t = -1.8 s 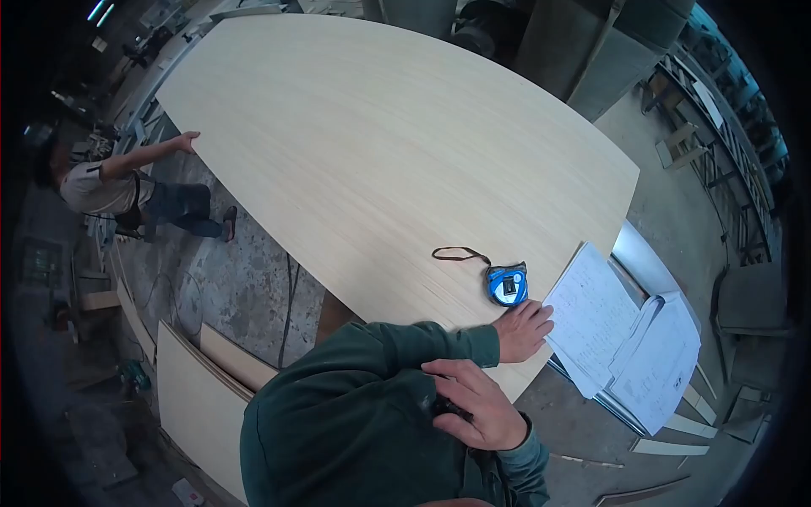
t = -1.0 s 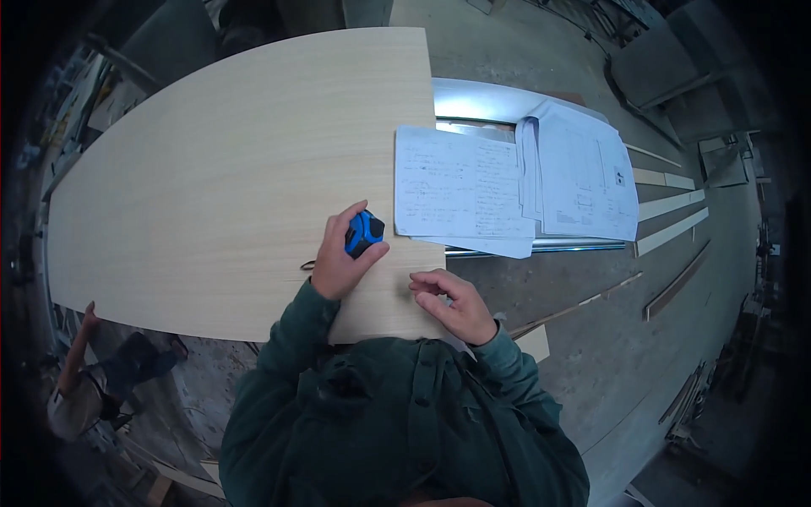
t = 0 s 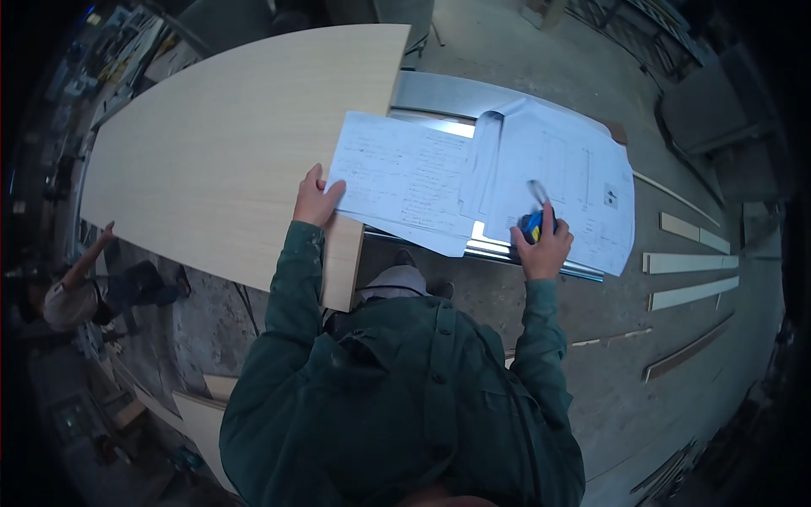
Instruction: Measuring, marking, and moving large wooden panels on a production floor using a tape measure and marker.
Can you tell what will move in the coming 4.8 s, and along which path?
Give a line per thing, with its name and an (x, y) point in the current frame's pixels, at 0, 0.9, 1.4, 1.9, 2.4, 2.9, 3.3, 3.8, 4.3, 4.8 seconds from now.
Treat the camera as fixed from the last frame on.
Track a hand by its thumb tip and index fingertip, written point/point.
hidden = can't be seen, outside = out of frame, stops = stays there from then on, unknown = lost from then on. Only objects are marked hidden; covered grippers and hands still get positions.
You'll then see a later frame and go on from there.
blue tape measure: (533, 227) (528, 229) (648, 252) (579, 206) (574, 208) (571, 201) (578, 218) stops
handwritten paper sheets: (403, 180) (348, 145) (534, 157) (546, 171) stops
large light wooden panel: (234, 158) (234, 158) (234, 158) (234, 158) (234, 158) (234, 158) (234, 158) (234, 158) (169, 207) (182, 189)
left hand: (340, 183)/(320, 170) (238, 165)/(243, 158) (457, 153)/(455, 149) (414, 185)/(405, 169) (299, 255)/(272, 253) (295, 251)/(269, 249) (309, 254)/(282, 253) (339, 246)/(309, 236) (369, 337)/(354, 322) (346, 288)/(348, 276)
right hand: (518, 231)/(550, 202) (521, 240)/(548, 203) (648, 247)/(659, 235) (565, 217)/(588, 183) (595, 202)/(607, 186) (558, 211)/(579, 178) (565, 203)/(586, 176) (384, 227)/(373, 186) (321, 232)/(314, 200) (353, 151)/(348, 119)

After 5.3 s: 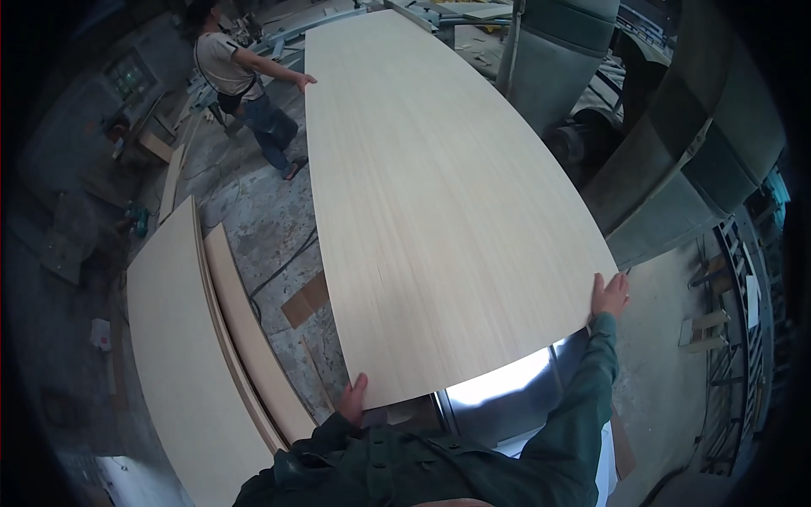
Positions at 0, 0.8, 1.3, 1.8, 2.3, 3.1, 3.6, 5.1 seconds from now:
large light wooden panel: (424, 203) (407, 197) (392, 196) (404, 198) (402, 207) (414, 214) (413, 237) (408, 228)
left hand: (363, 376)/(370, 374) (319, 369)/(331, 374) (308, 345)/(316, 347) (307, 343)/(317, 341) (292, 339)/(300, 345) (301, 356)/(312, 360) (301, 391)/(315, 392) (283, 371)/(294, 373)
right hand: (599, 277)/(621, 274) (589, 299)/(606, 302) (572, 281)/(597, 274) (436, 182)/(445, 164) (592, 281)/(589, 292) (600, 303)/(600, 306) (607, 314)/(602, 318) (591, 300)/(583, 306)

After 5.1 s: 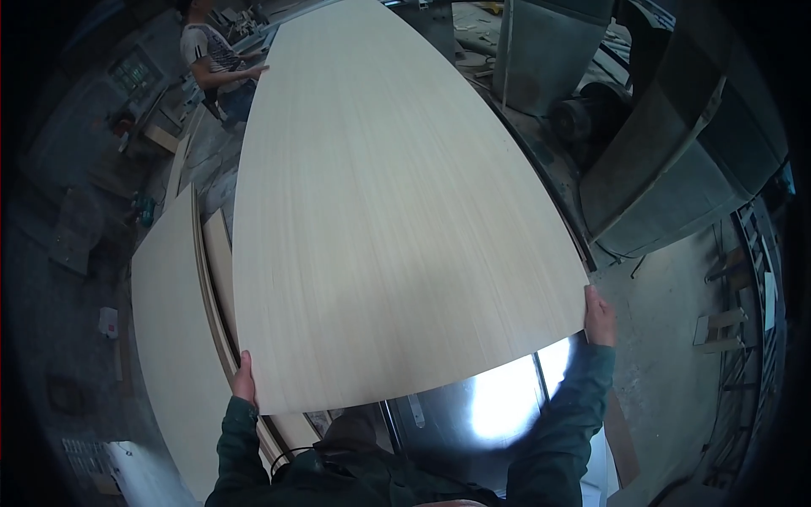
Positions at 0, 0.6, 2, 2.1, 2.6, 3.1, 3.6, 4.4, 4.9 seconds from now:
large light wooden panel: (380, 203) (384, 201) (396, 210) (399, 212) (393, 202) (413, 202) (392, 201) (398, 205) (368, 189)
left hand: (243, 352)/(259, 355) (235, 350)/(251, 352) (234, 355)/(250, 361) (236, 353)/(251, 361) (235, 341)/(247, 350) (230, 338)/(244, 345) (231, 339)/(246, 349) (231, 339)/(245, 349) (222, 336)/(238, 341)
right hand: (591, 287)/(582, 295) (581, 288)/(574, 296) (580, 280)/(571, 291) (582, 279)/(572, 290) (578, 276)/(567, 287) (580, 272)/(561, 285) (577, 276)/(560, 285) (575, 279)/(560, 288) (562, 263)/(563, 245)

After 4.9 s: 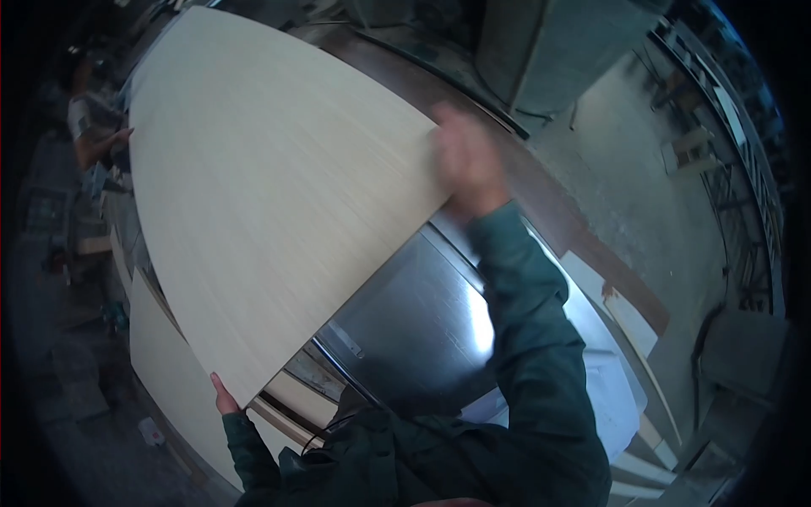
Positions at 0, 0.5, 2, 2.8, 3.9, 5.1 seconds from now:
large light wooden panel: (266, 171) (247, 166) (211, 125) (198, 113) (197, 84) (184, 70)
metal sliding saw table: (418, 323) (418, 323) (329, 235) (311, 181) (262, 131) (229, 84)
left hand: (212, 371)/(230, 367) (268, 381)/(289, 367) (270, 229)/(288, 230) (251, 183)/(272, 184) (220, 140)/(238, 146) (205, 107)/(218, 111)
right hand: (445, 141)/(442, 124) (350, 191)/(353, 160) (302, 121)/(307, 96) unknown

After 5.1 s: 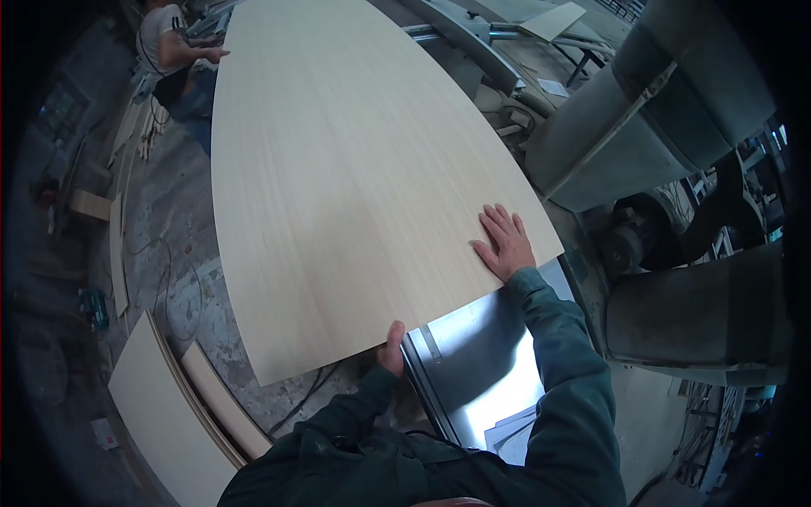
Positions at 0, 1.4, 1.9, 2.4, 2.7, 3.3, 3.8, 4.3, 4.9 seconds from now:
large light wooden panel: (348, 171) (313, 90) (314, 68) (302, 53) (295, 45) (293, 36) (291, 27) (292, 19) (289, 12)
metal sliding saw table: (482, 355) (411, 212) (388, 170) (372, 135) (359, 108) (343, 82) (333, 68) (327, 56) (314, 46)
left hand: (395, 322)/(403, 322) (338, 176)/(349, 186) (322, 142)/(332, 154) (315, 115)/(327, 125) (314, 107)/(322, 114) (306, 80)/(312, 87) (299, 67)/(307, 74) (291, 61)/(302, 69) (285, 51)/(295, 59)

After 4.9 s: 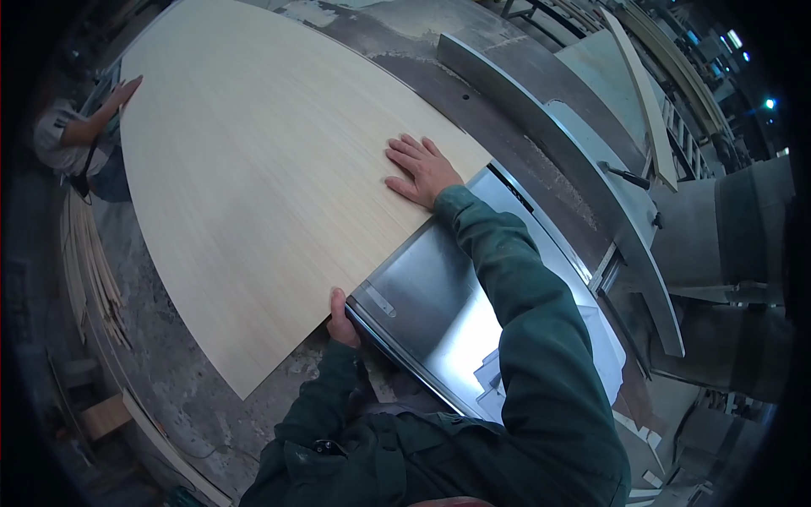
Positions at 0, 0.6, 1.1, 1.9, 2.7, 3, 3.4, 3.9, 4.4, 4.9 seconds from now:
large light wooden panel: (272, 165) (238, 140) (216, 130) (214, 152) (238, 229) (265, 255) (300, 325) (360, 389) (450, 462) (509, 497)
metal sliding saw table: (424, 298) (398, 262) (429, 215) (448, 240) (495, 318) (529, 353) (556, 378) (582, 421) (603, 449) (618, 465)
left hand: (337, 291)/(354, 285) (194, 338)/(214, 323) (208, 290)/(218, 283) (208, 338)/(217, 330) (246, 385)/(253, 373) (267, 397)/(268, 385) (317, 435)/(313, 419) (346, 475)/(342, 456) outside/(409, 494) outside
right hand: (395, 181)/(395, 150) (370, 152)/(371, 127) (343, 233)/(363, 194) (364, 274)/(386, 231) (413, 335)/(427, 297) (444, 362)/(459, 329) (490, 394)/(509, 366) (518, 438)/(537, 416) (558, 464)/(573, 452) (589, 479)/(598, 473)

